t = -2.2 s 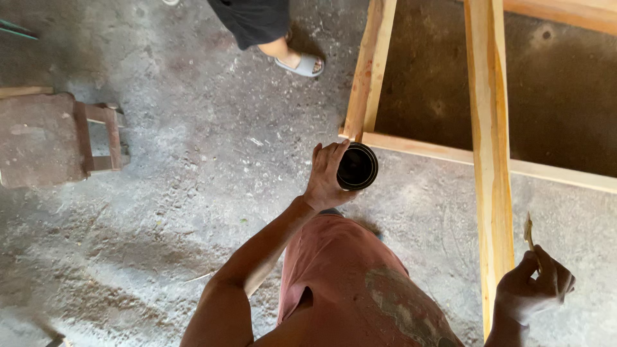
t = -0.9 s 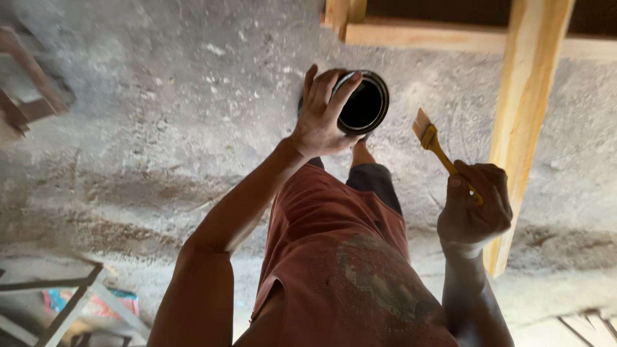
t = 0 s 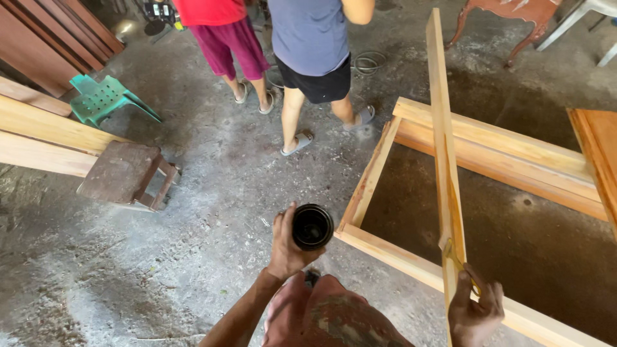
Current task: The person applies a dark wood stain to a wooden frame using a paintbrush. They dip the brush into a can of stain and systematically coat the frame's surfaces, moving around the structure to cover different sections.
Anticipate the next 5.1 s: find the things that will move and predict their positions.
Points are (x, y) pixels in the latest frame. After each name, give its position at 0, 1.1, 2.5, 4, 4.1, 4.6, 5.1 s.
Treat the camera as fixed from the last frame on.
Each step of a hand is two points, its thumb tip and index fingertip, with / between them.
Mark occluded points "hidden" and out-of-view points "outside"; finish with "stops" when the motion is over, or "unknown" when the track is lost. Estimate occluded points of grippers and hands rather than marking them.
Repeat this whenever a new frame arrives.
yellow-labelled can of black stain: (312, 227) (356, 246) (352, 230) (279, 64) (291, 54) (355, 16) outside
small yellow paintbrush: (459, 265) (503, 336) (383, 228) (283, 62) (296, 52) (360, 16) outside
long pale wooden plank: (447, 183) (447, 183) (447, 183) (447, 183) (447, 183) (447, 183) (442, 136)
left hand: (322, 251)/(291, 203) (359, 268)/(347, 217) (355, 253)/(340, 204) (286, 79)/(268, 44) (297, 71)/(283, 34) (349, 33)/outside (427, 5)/outside
right hand: (467, 274)/(469, 267) (512, 346)/(514, 342) (391, 254)/(388, 246) (333, 100)/(336, 90) (344, 98)/(348, 89) (399, 115)/(398, 120) (450, 134)/(437, 134)

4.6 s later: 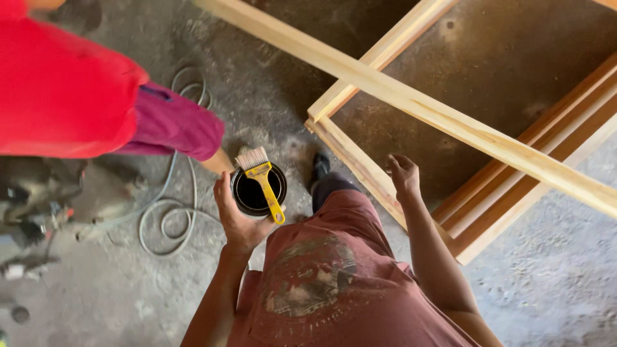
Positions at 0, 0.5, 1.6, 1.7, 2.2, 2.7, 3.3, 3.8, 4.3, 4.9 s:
yellow-labelled can of black stain: (258, 190) (286, 24) outside outside (281, 29) (371, 170) (516, 288) outside outside outside
small yellow paintbrush: (262, 181) (288, 21) outside outside (288, 30) (378, 172) (521, 290) outside outside outside
long pale wooden plank: (434, 114) (396, 125) (408, 138) stops
left hand: (282, 208)/(225, 177) (300, 61)/outside (266, 32)/outside (263, 34)/outside (279, 61)/outside (362, 192)/(385, 138) (495, 299)/(542, 267) outside outside outside
right hand: (390, 157)/(388, 157) (398, 84)/(385, 96) (354, 134)/(361, 139) (355, 141)/(361, 145) (317, 211)/(326, 214) (341, 307)/(351, 309) outside outside outside outside

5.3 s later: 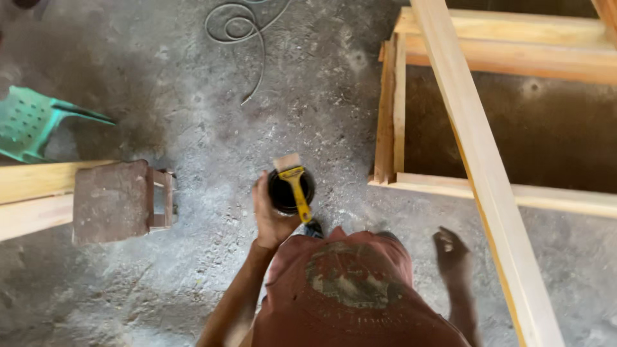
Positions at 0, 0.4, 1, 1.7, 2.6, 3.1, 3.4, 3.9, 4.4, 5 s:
yellow-labelled can of black stain: (291, 190) (177, 169) (47, 110) outside outside outside outside outside stops
small yellow paintbrush: (295, 186) (170, 159) (33, 97) outside outside outside outside outside outside outside
left hand: (308, 208)/(263, 174) (199, 169)/(131, 164) (72, 105)/outside outside outside outside outside outside outside outside
right hand: (438, 238)/(442, 230) (351, 161)/(352, 154) outside outside outside outside outside outside outside outside

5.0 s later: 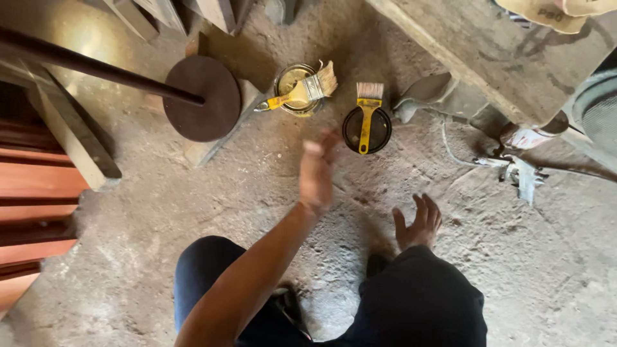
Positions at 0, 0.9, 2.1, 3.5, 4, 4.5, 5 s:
yellow-labelled can of black stain: (366, 132) (366, 132) (366, 132) (366, 132) (366, 132) (366, 132) (368, 107)
wide yellow paintbrush with black-tipped handle: (299, 93) (299, 98) (348, 93) (338, 87) (346, 92) (378, 100) (376, 137)
gold round can lid: (296, 85) (296, 85) (296, 85) (305, 86) (278, 128) (337, 177) (340, 186)
left hand: (311, 149)/(328, 127) (290, 131)/(275, 93) (316, 112)/(287, 72) (314, 77)/(299, 62) (303, 120)/(256, 104) (371, 174)/(356, 151) (367, 129)/(360, 102)
right hand: (394, 209)/(416, 195) (393, 216)/(413, 188) (339, 95)/(364, 88) (332, 98)/(351, 95) (333, 94)/(360, 93) (375, 101)/(397, 103) (367, 134)/(388, 124)

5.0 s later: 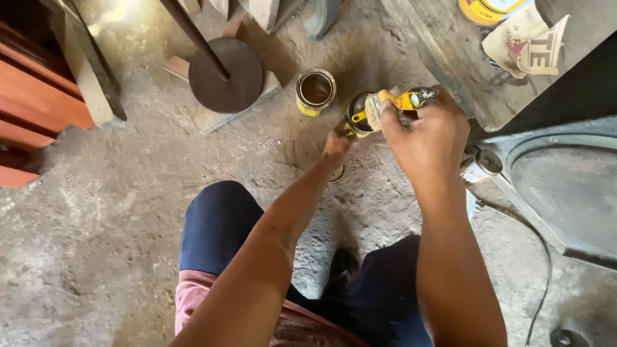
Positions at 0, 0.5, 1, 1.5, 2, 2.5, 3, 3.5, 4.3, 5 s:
yellow can of brown stain: (315, 92) (313, 90) (306, 94) (298, 209) hidden hidden hidden hidden hidden hidden
wide yellow paintbrush with black-tipped handle: (397, 102) (403, 99) (389, 128) outside hidden hidden hidden hidden hidden hidden
left hand: (355, 136)/(353, 114) (333, 112)/(284, 85) (325, 101)/(286, 66) (305, 265)/(271, 147) unknown
right hand: (388, 103)/(403, 100) (390, 98)/(395, 84) (375, 119)/(386, 114) outside unknown

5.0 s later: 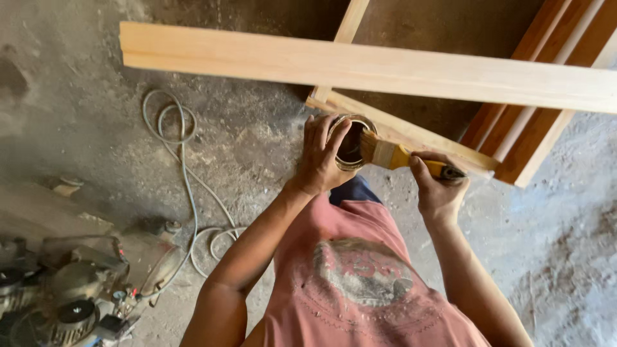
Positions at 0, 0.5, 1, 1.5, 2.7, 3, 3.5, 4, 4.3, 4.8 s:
yellow can of brown stain: (351, 143) (322, 75) (259, 87) (209, 93) (146, 109) (122, 101) (81, 109) (74, 100) (74, 101) (71, 108)
wide yellow paintbrush with black-tipped handle: (409, 159) (427, 80) (411, 76) (246, 54) (295, 61) (259, 52) (148, 46) (177, 37) (126, 49) (219, 58)
left hand: (364, 165)/(347, 123) (334, 98)/(307, 54) (275, 104)/(241, 71) (233, 107)/(185, 81) (174, 118)/(116, 104) (153, 111)/(92, 96) (108, 119)/(51, 99) (101, 112)/(42, 93) (102, 113)/(43, 94) (100, 117)/(40, 99)
right hand: (415, 162)/(418, 158) (429, 79)/(431, 76) (427, 71)/(420, 70) (259, 66)/(258, 60) (298, 60)/(293, 55) (261, 52)/(259, 47) (152, 51)/(152, 47) (177, 40)/(178, 38) (129, 54)/(130, 49) (215, 50)/(215, 55)

